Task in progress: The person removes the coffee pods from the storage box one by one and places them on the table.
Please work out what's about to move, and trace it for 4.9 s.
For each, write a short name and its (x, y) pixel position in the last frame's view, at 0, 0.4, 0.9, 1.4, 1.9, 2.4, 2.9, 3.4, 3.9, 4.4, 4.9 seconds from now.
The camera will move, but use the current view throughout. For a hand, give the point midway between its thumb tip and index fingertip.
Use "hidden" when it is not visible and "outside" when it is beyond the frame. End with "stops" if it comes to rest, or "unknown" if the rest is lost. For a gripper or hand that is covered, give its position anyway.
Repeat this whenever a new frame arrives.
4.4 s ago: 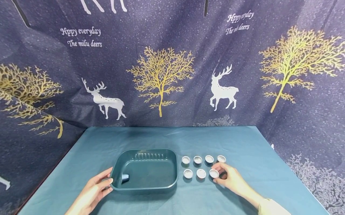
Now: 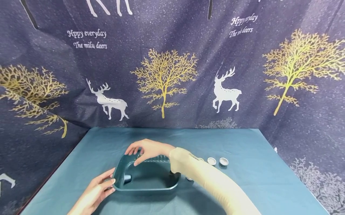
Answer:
small metallic coffee pod with white lid: (128, 178) (128, 178) (127, 178) (127, 178) (126, 166) (130, 158) (138, 155) (153, 153) (171, 154) (184, 154) (197, 155)
right hand: (128, 160) (122, 173) (123, 180) (123, 180) (124, 168) (128, 159) (136, 157) (152, 155) (169, 156) (182, 155) (197, 157)

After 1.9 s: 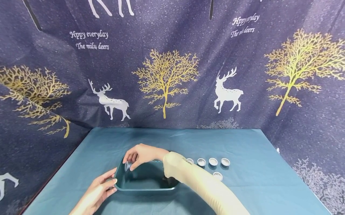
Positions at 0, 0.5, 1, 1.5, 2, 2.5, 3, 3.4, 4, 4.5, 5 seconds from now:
small metallic coffee pod with white lid: (128, 166) (131, 158) (139, 155) (155, 153) (172, 154) (186, 154) (199, 155) (212, 160) (222, 164) (228, 168) (231, 175)
right hand: (126, 168) (129, 159) (137, 157) (153, 155) (170, 156) (184, 156) (198, 157) (211, 161) (220, 165) (227, 170) (230, 177)

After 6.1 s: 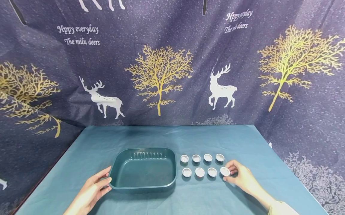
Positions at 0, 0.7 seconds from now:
right hand: (224, 175) (224, 166)

